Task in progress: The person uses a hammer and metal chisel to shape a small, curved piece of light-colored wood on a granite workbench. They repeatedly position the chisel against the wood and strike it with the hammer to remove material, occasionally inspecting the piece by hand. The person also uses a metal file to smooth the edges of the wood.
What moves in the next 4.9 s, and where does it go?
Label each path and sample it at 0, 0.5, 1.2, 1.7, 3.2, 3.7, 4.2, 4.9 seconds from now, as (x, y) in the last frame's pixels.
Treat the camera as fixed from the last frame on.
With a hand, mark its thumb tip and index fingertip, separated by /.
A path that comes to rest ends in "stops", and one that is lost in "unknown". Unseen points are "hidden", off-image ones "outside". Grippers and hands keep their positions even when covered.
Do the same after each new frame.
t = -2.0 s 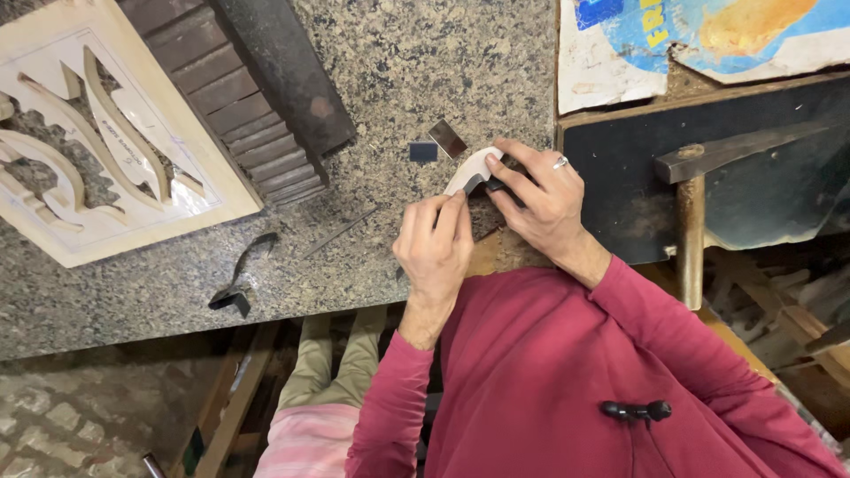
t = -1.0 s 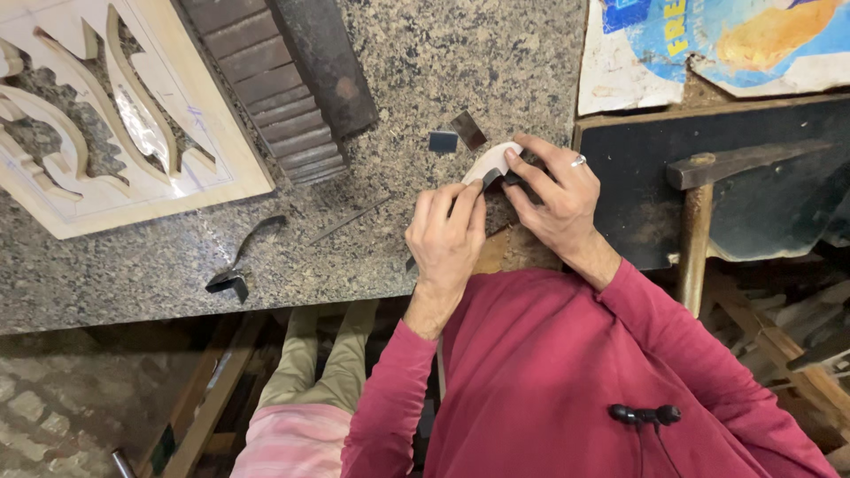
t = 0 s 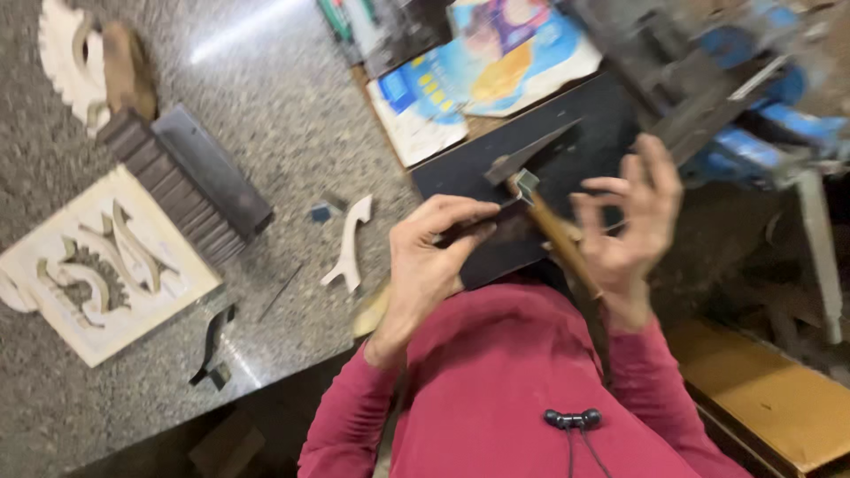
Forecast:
curved light wooden piece: (349, 243) (349, 243) (349, 243) (349, 243) (349, 243) (349, 243) (343, 232) (353, 225)
bent dark metal strip: (505, 207) (703, 51) (699, 43) (694, 35) (738, 93) (463, 231) (334, 233) (333, 217)
long metal lever of the bending machine: (821, 252) (785, 264) (773, 285) (770, 272) (783, 243) stops
left hand: (487, 230)/(491, 208) (702, 55)/(716, 35) (690, 49)/(701, 28) (680, 47)/(698, 27) (733, 123)/(731, 91) (462, 255)/(456, 236) (329, 252)/(325, 249) (325, 238)/(318, 240)
right hand: (582, 189)/(629, 156) (792, 323)/(817, 329) (809, 347)/(828, 354) (806, 337)/(818, 341) outside (487, 207)/(469, 200) (354, 228)/(329, 196) (358, 217)/(336, 190)

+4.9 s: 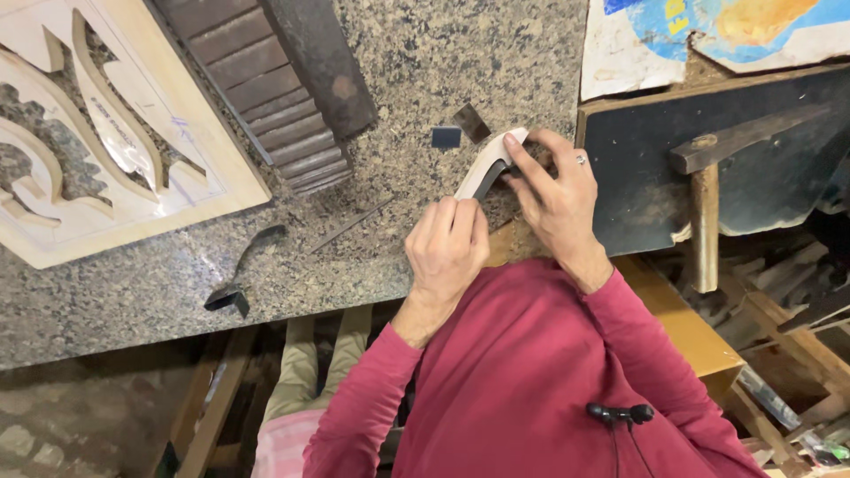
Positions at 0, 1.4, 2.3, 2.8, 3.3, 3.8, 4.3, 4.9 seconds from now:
bent dark metal strip: (490, 177) (501, 172) outside outside outside outside outside outside
long metal lever of the bending machine: (817, 311) (817, 311) (817, 311) (798, 306) (800, 306) (810, 307) (800, 304) (789, 305)
left hand: (475, 206)/(471, 211) (485, 200)/(484, 179) outside outside outside outside outside outside
right hand: (512, 179)/(509, 139) (516, 175)/(517, 144) outside (793, 362)/(802, 373) (806, 368)/(816, 373) (814, 369)/(821, 373) (803, 366)/(809, 373) (796, 357)/(807, 359)

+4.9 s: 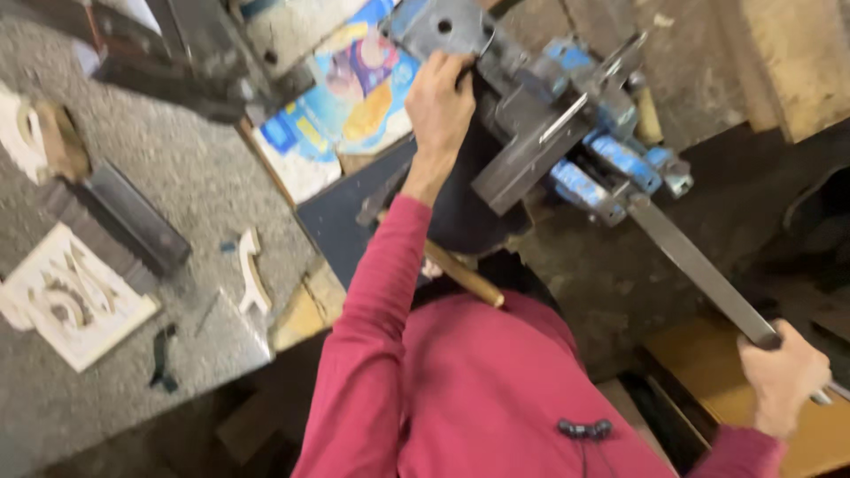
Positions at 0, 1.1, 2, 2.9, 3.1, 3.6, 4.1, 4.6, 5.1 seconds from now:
curved light wooden piece: (248, 271) (248, 271) (265, 267) (264, 265) (265, 265) (270, 264) (268, 272) (272, 274) (254, 277)
bent dark metal strip: (474, 58) (251, 305) (241, 270) (239, 270) (239, 271) (244, 272) (243, 280) (247, 283) (228, 291)
long metal lever of the bending machine: (703, 271) (623, 250) stops
left hand: (467, 67)/(470, 55) (271, 328)/(250, 304) (246, 290)/(237, 288) (241, 279)/(222, 271) (240, 276)/(222, 267) (239, 274)/(226, 268) (248, 293)/(225, 286) (249, 295)/(234, 291) (240, 303)/(229, 304)
right hand: (734, 327)/(754, 324) (262, 295)/(246, 291) (260, 266)/(235, 245) (255, 265)/(235, 246) (261, 262)/(237, 244) (265, 266)/(245, 246) (259, 264)/(242, 247) (260, 264)/(242, 249) (239, 283)/(210, 274)

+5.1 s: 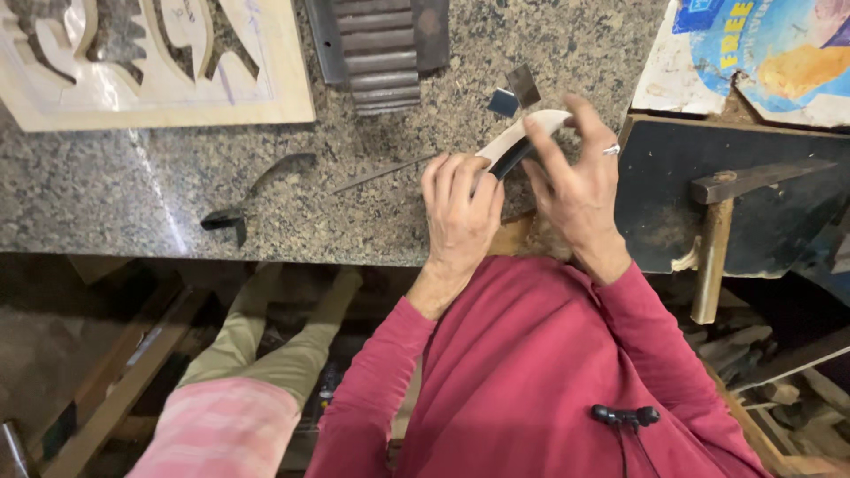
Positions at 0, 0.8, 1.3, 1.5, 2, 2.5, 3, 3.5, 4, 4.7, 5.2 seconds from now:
curved light wooden piece: (505, 142) (510, 168) (510, 168) (510, 168) (510, 168) (502, 153) (507, 159) (507, 155) (512, 137) (512, 137) (503, 134)
bent dark metal strip: (509, 159) (576, 264) (581, 260) (574, 259) (524, 194) (506, 170) (510, 172) (510, 174) (530, 200) (578, 173) (526, 169)
left hand: (497, 180)/(492, 175) (566, 269)/(541, 263) (571, 268)/(561, 279) (573, 266)/(559, 277) (488, 221)/(484, 209) (488, 190)/(476, 164) (489, 190)/(481, 169) (488, 192)/(486, 183) (498, 220)/(506, 192) (558, 188)/(547, 174) (499, 193)/(496, 183)
right hand: (533, 161)/(534, 127) (614, 258)/(613, 257) (610, 267)/(612, 266) (606, 253)/(604, 253) (567, 198)/(580, 186) (541, 161)/(556, 130) (548, 157)/(557, 130) (535, 168)/(539, 150) (552, 193)/(550, 190) (590, 165)/(602, 165) (547, 192)/(576, 141)

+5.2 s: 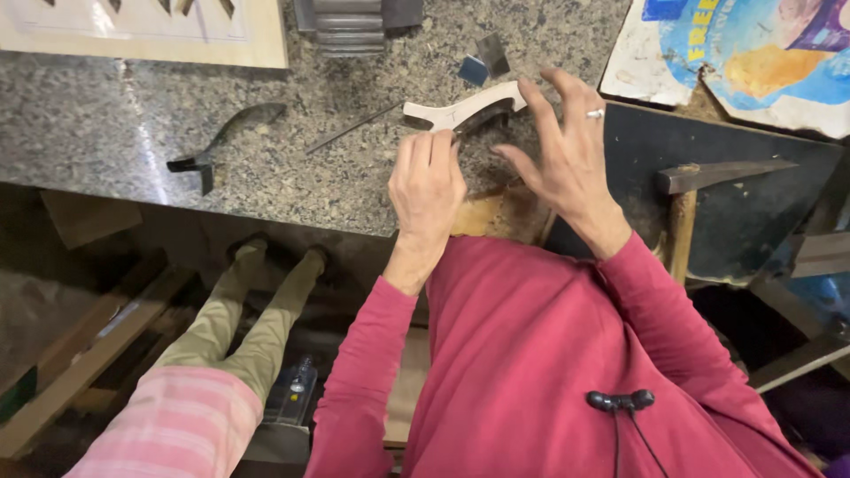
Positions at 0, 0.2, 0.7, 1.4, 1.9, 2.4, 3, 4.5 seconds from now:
curved light wooden piece: (469, 106) (477, 112) (492, 127) (491, 130) (480, 139) (480, 135) (480, 134) (502, 99)
bent dark metal strip: (481, 118) (482, 117) (489, 119) (486, 123) (473, 136) (468, 135) (472, 135) (507, 110)
left hand: (454, 145)/(450, 131) (461, 131)/(450, 113) (474, 126)/(465, 111) (478, 129)/(470, 110) (445, 167)/(424, 134) (446, 157)/(429, 146) (446, 159)/(430, 145) (482, 111)/(472, 102)
right hand: (503, 149)/(528, 85) (503, 127)/(517, 75) (516, 115)/(514, 87) (511, 113)/(502, 88) (512, 116)/(502, 89) (511, 118)/(500, 91) (511, 119)/(502, 93) (533, 116)/(533, 113)

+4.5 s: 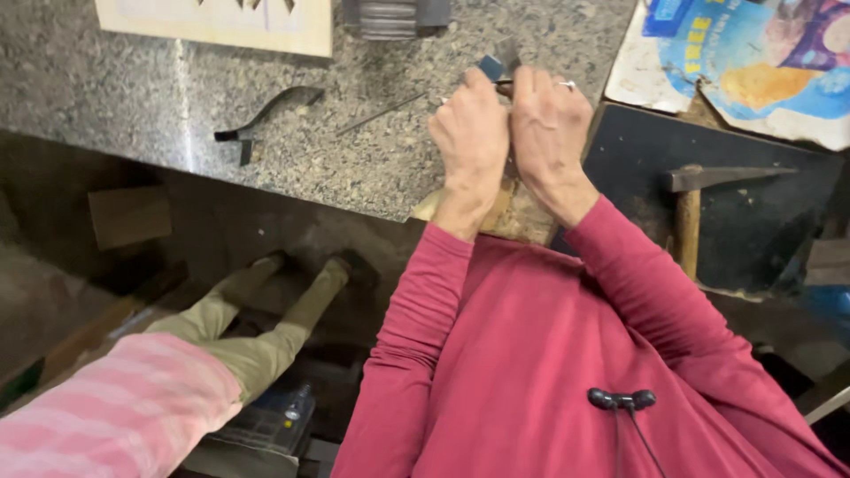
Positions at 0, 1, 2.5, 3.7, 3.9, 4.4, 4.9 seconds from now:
curved light wooden piece: (505, 100) (481, 86) (487, 67) (512, 69) (515, 71) (516, 79) (568, 67)
bent dark metal strip: (505, 85) (482, 103) (489, 89) (505, 87) (510, 88) (512, 95) (611, 134)
left hand: (483, 89)/(474, 81) (449, 118)/(440, 102) (462, 108)/(471, 72) (476, 108)/(483, 78) (480, 107)/(486, 76) (482, 108)/(489, 75) (568, 143)/(589, 112)
right hand: (527, 87)/(526, 83) (529, 123)/(517, 85) (521, 95)/(530, 52) (532, 93)/(555, 59) (535, 95)/(557, 61) (538, 97)/(559, 84) (615, 166)/(640, 143)

